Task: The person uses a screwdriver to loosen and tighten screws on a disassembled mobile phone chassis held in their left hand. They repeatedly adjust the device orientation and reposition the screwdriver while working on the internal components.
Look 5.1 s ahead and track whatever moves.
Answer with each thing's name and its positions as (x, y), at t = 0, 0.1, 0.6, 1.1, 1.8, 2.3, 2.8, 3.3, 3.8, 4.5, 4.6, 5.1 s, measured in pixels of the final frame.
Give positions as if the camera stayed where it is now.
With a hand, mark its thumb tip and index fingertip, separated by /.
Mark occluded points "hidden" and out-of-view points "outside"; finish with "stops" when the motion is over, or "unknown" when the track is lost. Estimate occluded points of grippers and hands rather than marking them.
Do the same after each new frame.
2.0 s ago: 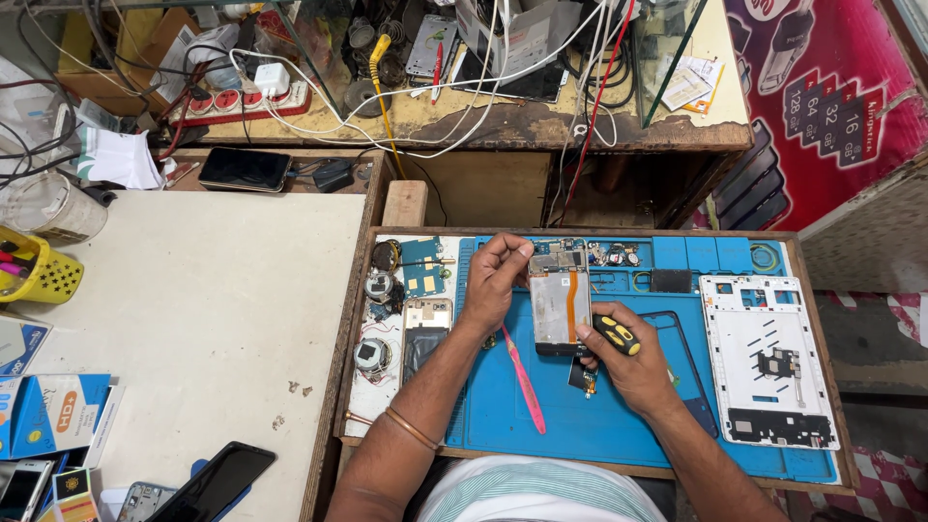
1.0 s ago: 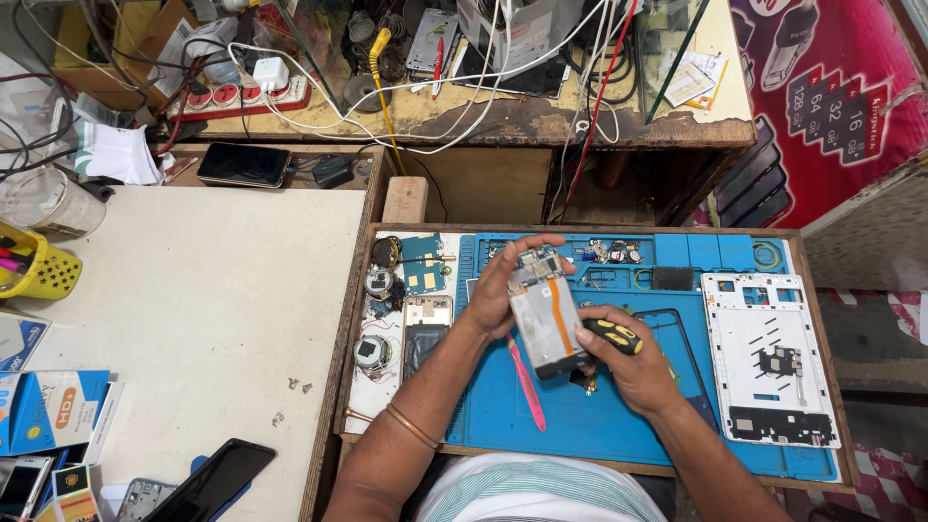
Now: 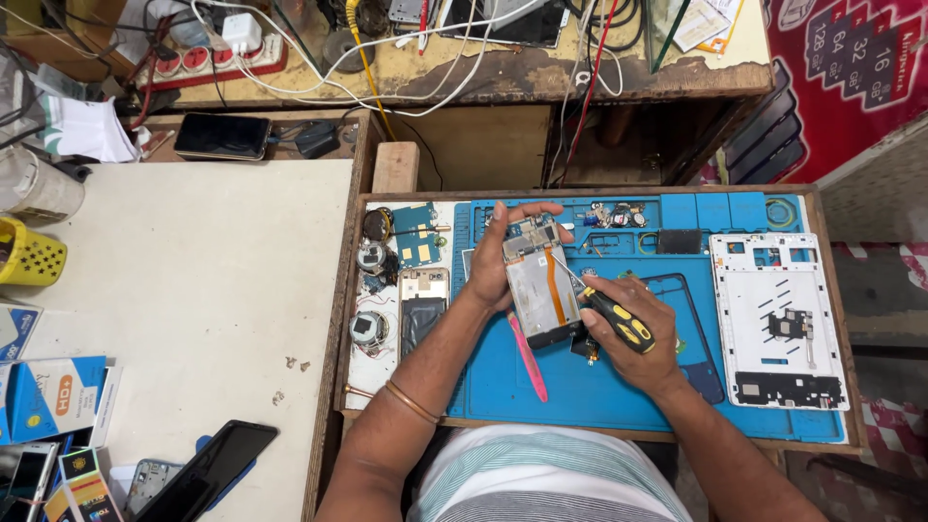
black and yellow screwdriver: (605, 306) (604, 305) (611, 300) (613, 295) (615, 295) (619, 293) (614, 294) (615, 291) (614, 291) (616, 291) (616, 291) (627, 287)
right hand: (583, 315)/(588, 277) (584, 315)/(588, 277) (591, 307)/(591, 274) (596, 302)/(594, 271) (598, 301)/(595, 271) (603, 299)/(598, 272) (600, 300)/(595, 272) (603, 299)/(597, 272) (604, 299)/(598, 273) (605, 299)/(599, 273) (605, 298)/(599, 272) (615, 295)/(612, 269)

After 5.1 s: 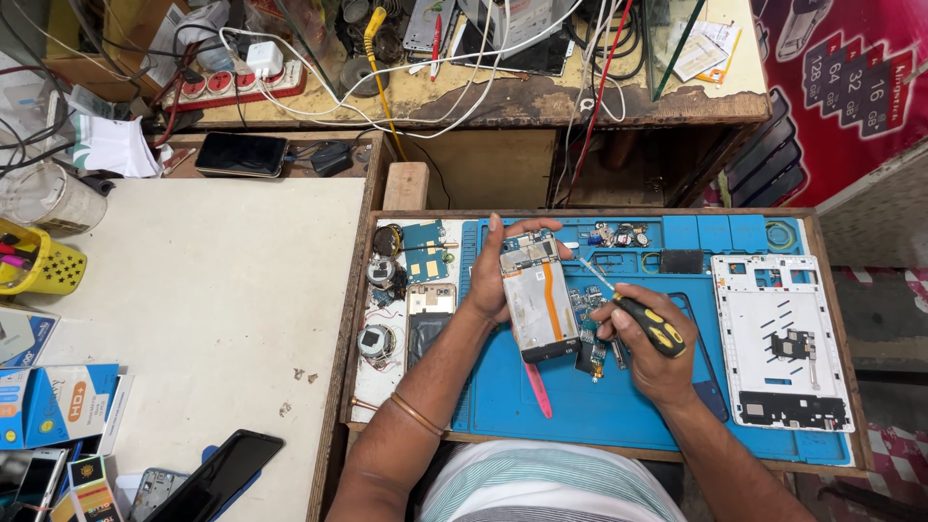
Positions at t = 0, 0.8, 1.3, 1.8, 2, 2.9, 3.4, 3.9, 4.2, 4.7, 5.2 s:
opened phone chassis with orange flex cable: (538, 296) (559, 286) (554, 293) (576, 275) (581, 274) (587, 278) (592, 277) (569, 249) (572, 252) (586, 280) (540, 225)
black and yellow screwdriver: (631, 306) (611, 310) (605, 315) (625, 303) (630, 303) (632, 305) (638, 305) (662, 296) (639, 313) (622, 311) (658, 300)
left hand: (491, 217)/(556, 226) (562, 259)/(551, 211) (565, 268)/(558, 230) (567, 261)/(557, 211) (571, 261)/(579, 242) (581, 275)/(593, 266) (577, 273)/(595, 267) (544, 240)/(569, 233) (540, 242)/(571, 236) (561, 266)/(587, 269) (507, 226)/(532, 219)
right hand: (619, 314)/(616, 288) (587, 313)/(582, 294) (586, 322)/(578, 300) (606, 306)/(597, 286) (610, 303)/(603, 282) (607, 304)/(604, 285) (610, 303)/(612, 283) (646, 309)/(661, 275) (622, 321)/(632, 290) (598, 323)/(608, 290) (629, 305)/(640, 281)

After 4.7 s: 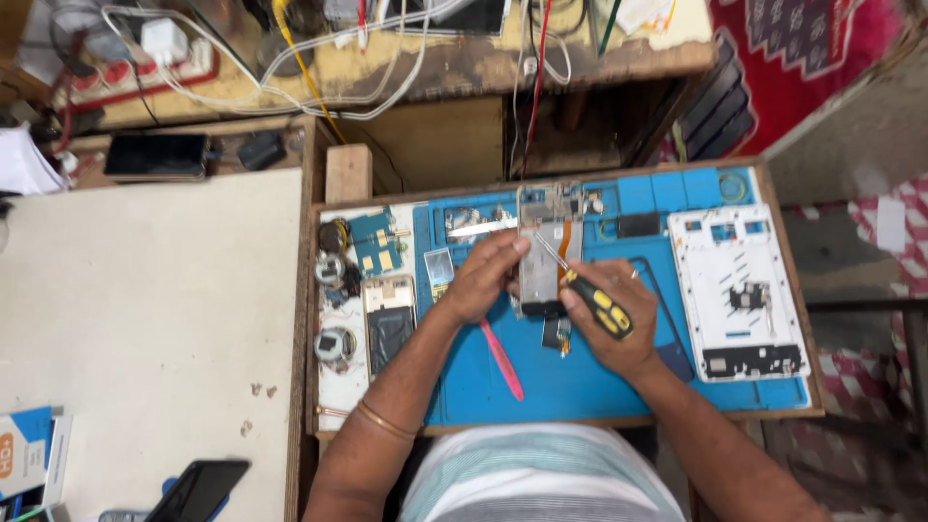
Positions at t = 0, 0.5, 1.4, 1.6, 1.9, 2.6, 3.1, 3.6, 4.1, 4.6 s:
opened phone chassis with orange flex cable: (550, 251) (497, 200) (455, 182) (456, 187) (448, 190) (352, 250) (496, 295) (506, 297) (499, 282) (506, 283)
black and yellow screwdriver: (583, 289) (618, 274) (494, 320) (478, 368) stops
pink toothbrush: (497, 351) (497, 351) (497, 351) (497, 351) (495, 337) (537, 277) (529, 279) (524, 293) (510, 326) (499, 324)
left hand: (523, 240)/(550, 240) (463, 205)/(489, 193) (410, 191)/(460, 154) (412, 191)/(463, 155) (410, 195)/(461, 162) (305, 266)/(356, 213) (457, 281)/(516, 271) (497, 315)/(499, 257) (510, 325)/(479, 250) (523, 326)/(481, 260)
right hand: (565, 295)/(572, 261) (593, 274)/(602, 248) (499, 367)/(518, 331) (499, 367)/(514, 336) (514, 353)/(521, 338) (556, 299)/(561, 283) (558, 299)/(551, 271) (552, 305)/(545, 277) (549, 333)/(537, 312) (537, 335)/(527, 313)

